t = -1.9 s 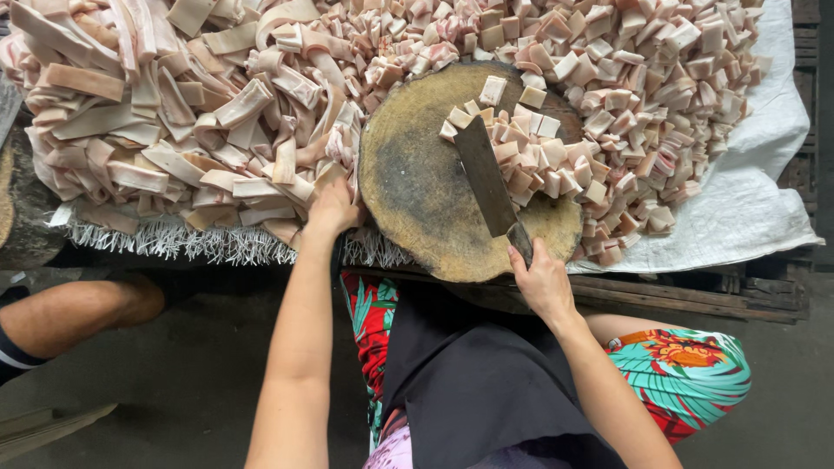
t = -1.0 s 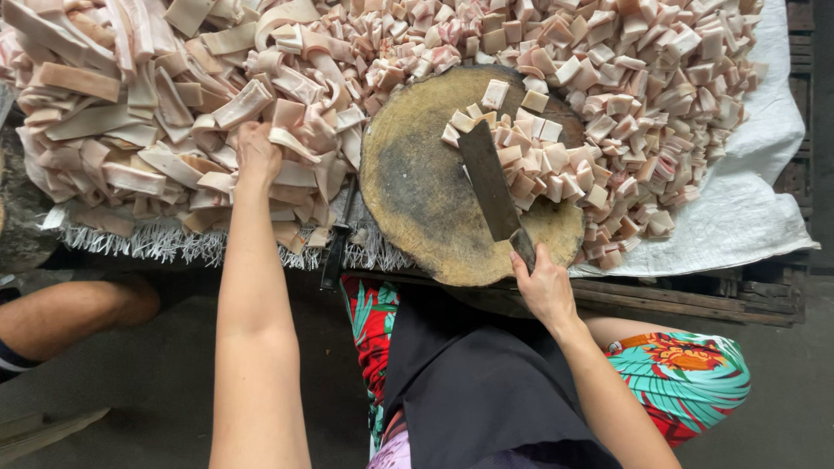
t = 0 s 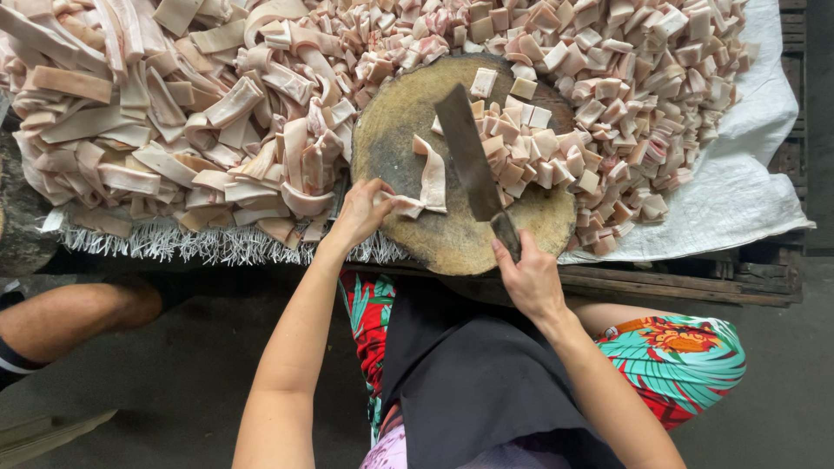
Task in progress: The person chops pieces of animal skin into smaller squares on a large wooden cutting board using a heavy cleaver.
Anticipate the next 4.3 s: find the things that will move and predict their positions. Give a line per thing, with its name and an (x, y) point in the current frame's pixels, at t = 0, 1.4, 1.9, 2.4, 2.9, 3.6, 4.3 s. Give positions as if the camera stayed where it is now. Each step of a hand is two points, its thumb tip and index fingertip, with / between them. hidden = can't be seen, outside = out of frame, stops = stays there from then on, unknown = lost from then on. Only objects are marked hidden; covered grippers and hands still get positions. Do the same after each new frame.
heavy cleaver: (473, 163) (500, 140) (619, 174) (583, 138) (529, 28) (569, 159) (580, 177)
pale skin strip: (431, 176) (431, 176) (455, 183) (475, 194) (475, 194) (475, 194) (499, 175)
curled pale skin strip: (404, 205) (408, 182) (413, 188) stops
heap of chopped skin squares: (521, 137) (528, 120) (513, 130) (521, 104) outside hidden hidden
left hand: (396, 202)/(390, 194) (414, 179)/(400, 163) (441, 193)/(440, 175) (517, 135)/(540, 99) outside (497, 171)/(480, 154) (490, 180)/(472, 160)
right hand: (494, 243)/(508, 243) (529, 201)/(549, 203) (611, 254)/(623, 258) (577, 213)/(598, 210) (532, 104)/(542, 107) (586, 230)/(599, 228) (579, 250)/(592, 252)

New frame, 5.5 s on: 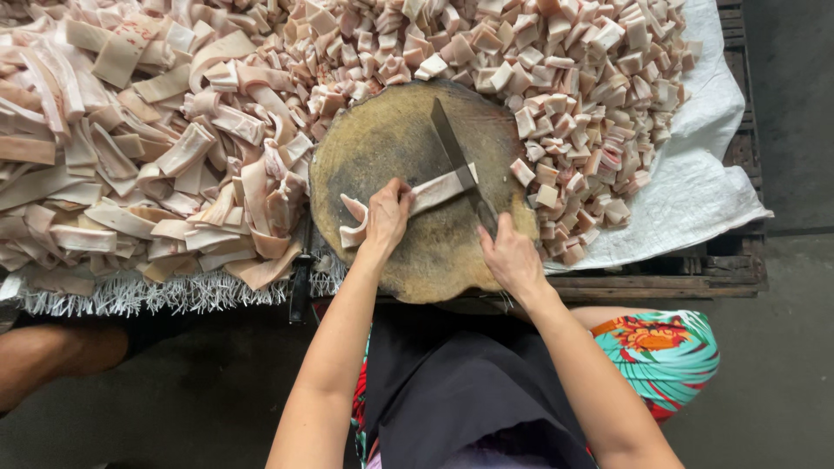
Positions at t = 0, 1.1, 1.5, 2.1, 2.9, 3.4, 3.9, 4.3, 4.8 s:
heavy cleaver: (460, 164) (444, 174) (462, 107) (468, 160) (462, 182) (477, 176) (436, 172) (440, 117) (435, 114)
curled pale skin strip: (358, 223) (358, 223) (358, 223) (358, 223) (385, 200) (421, 197) (419, 204) stops
left hand: (410, 193)/(405, 189) (426, 194)/(421, 190) (414, 192)/(414, 181) (413, 193)/(414, 178) (380, 194)/(382, 186) (395, 203)/(388, 195) (395, 206)/(393, 199) (403, 209)/(399, 203) (403, 209)/(401, 203)
right hand: (479, 225)/(498, 220) (465, 239)/(484, 236) (486, 228)/(496, 228) (487, 244)/(502, 238) (488, 245)/(506, 239) (495, 238)/(509, 238) (461, 233)/(482, 228) (462, 226)/(480, 221) (463, 230)/(479, 230)

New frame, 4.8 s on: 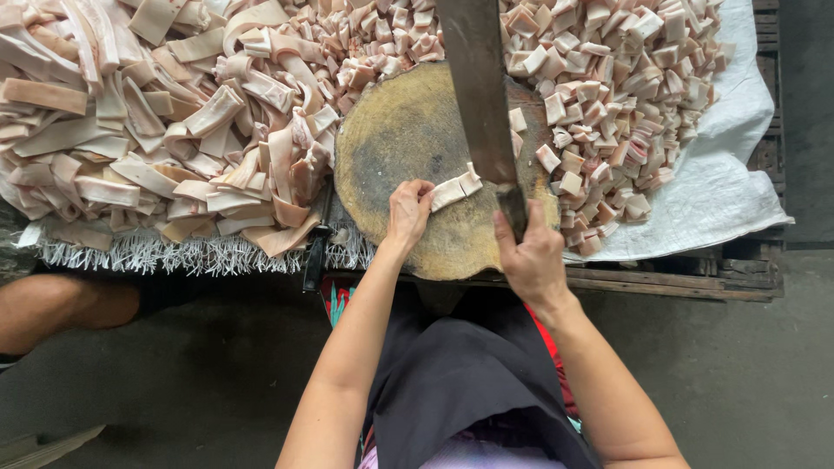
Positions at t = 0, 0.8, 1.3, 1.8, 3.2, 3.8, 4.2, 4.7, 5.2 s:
heavy cleaver: (482, 98) (434, 204) (510, 169) (508, 173) (511, 111) (498, 99) (464, 165) (449, 169) (435, 176)
long pink skin strip: hidden (282, 154) (290, 156) (290, 148) (454, 190) (446, 193) (441, 199) stops
left hand: (431, 193)/(429, 187) (293, 178)/(271, 168) (292, 160)/(295, 163) (285, 151)/(293, 146) (422, 199)/(419, 192) (424, 198)/(421, 191) (424, 198)/(424, 190) (428, 196)/(424, 191) (420, 196)/(417, 185)
right hand: (499, 218)/(513, 220) (469, 265)/(485, 258) (527, 238)/(548, 229) (521, 242)/(539, 235) (524, 210)/(540, 209) (513, 208)/(528, 204) (488, 231)/(506, 232) (475, 233)/(492, 236) (461, 241)/(483, 235)

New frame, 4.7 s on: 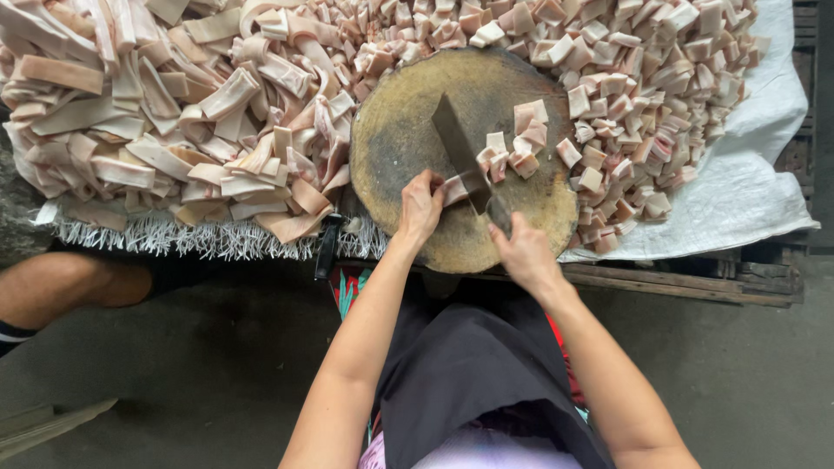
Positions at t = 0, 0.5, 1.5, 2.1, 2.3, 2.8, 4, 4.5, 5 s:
heavy cleaver: (467, 159) (452, 166) (501, 157) (505, 157) (503, 160) (500, 158) (508, 159) (475, 149) (463, 153)
flat pinkish skin strip: hidden hidden (303, 192) (442, 160) (442, 166) (442, 166) (465, 178) (449, 180) (453, 181)
flat whitish skin strip: hidden hidden hidden (419, 185) (422, 183) (396, 175) stops
left hand: (443, 186)/(439, 182) (435, 187)/(431, 175) (291, 201)/(298, 183) (397, 193)/(417, 172) (421, 185)/(401, 172) (404, 156)/(397, 167) (445, 191)/(436, 190) (424, 183)/(419, 176) (428, 185)/(426, 180)
right hand: (491, 225)/(507, 229) (477, 233)/(499, 228) (520, 222)/(536, 229) (519, 224)/(538, 224) (517, 225)/(538, 227) (516, 226)/(539, 228) (523, 224)/(539, 232) (500, 218)/(517, 219) (481, 221)/(502, 219)

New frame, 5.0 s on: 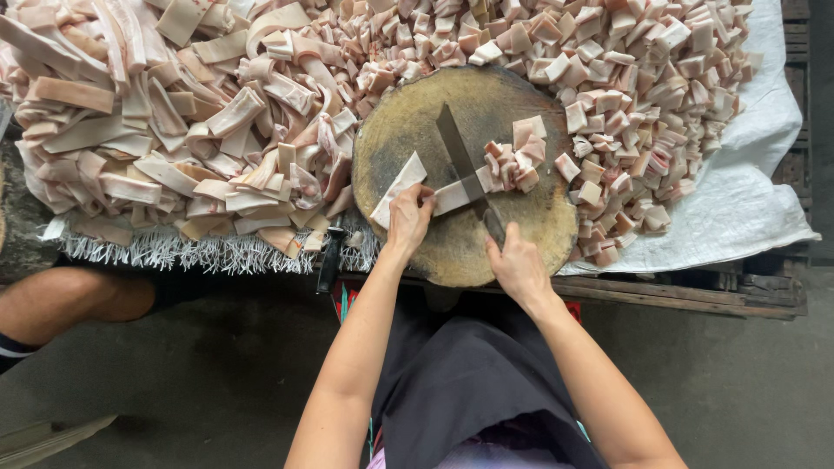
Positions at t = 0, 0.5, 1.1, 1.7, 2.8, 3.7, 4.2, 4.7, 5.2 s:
heavy cleaver: (467, 167) (472, 153) (457, 175) (429, 160) (456, 170) (485, 86) (489, 144) (461, 167) (450, 173)
flat whitish skin strip: (399, 188) (399, 188) (399, 188) (399, 188) (399, 188) (417, 178) (423, 195) (434, 196) (441, 195)
left hand: (432, 198)/(429, 192) (448, 196)/(445, 192) (444, 197)/(439, 188) (307, 229)/(293, 224) (337, 166)/(340, 167) (393, 185)/(394, 179) (406, 196)/(408, 189) (421, 197)/(420, 190) (429, 195)/(427, 189)
right hand: (484, 234)/(505, 232) (489, 233)/(509, 231) (475, 243)/(497, 237) (462, 241)/(477, 238) (485, 236)/(501, 231) (495, 198)/(509, 196) (503, 215)/(520, 220) (487, 230)/(507, 230) (475, 241)/(494, 239)

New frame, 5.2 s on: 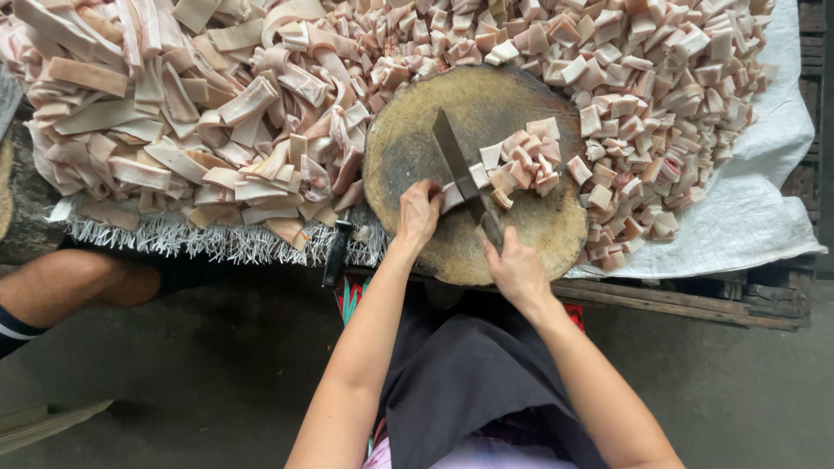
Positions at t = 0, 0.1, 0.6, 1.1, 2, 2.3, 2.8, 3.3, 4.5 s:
heavy cleaver: (463, 172) (470, 168) (449, 167) (443, 205) (523, 175) (542, 108) (482, 184) (503, 108) (490, 146)
ragged pink skin strip: hidden hidden hidden (308, 171) (470, 195) (473, 195) (447, 202) (458, 197) (448, 203)
left hand: (439, 193)/(438, 187) (438, 192)/(438, 186) (442, 195)/(437, 187) (313, 164)/(293, 152) (441, 196)/(436, 194) (444, 200)/(436, 190) (421, 206)/(417, 199) (436, 202)/(430, 195) (392, 185)/(392, 175)
right hand: (484, 240)/(503, 239) (494, 236)/(511, 236) (475, 234)/(494, 229) (477, 272)/(495, 271) (533, 244)/(544, 248) (534, 223)/(550, 221) (504, 253)/(521, 247) (512, 226)/(528, 218) (510, 242)/(524, 232)

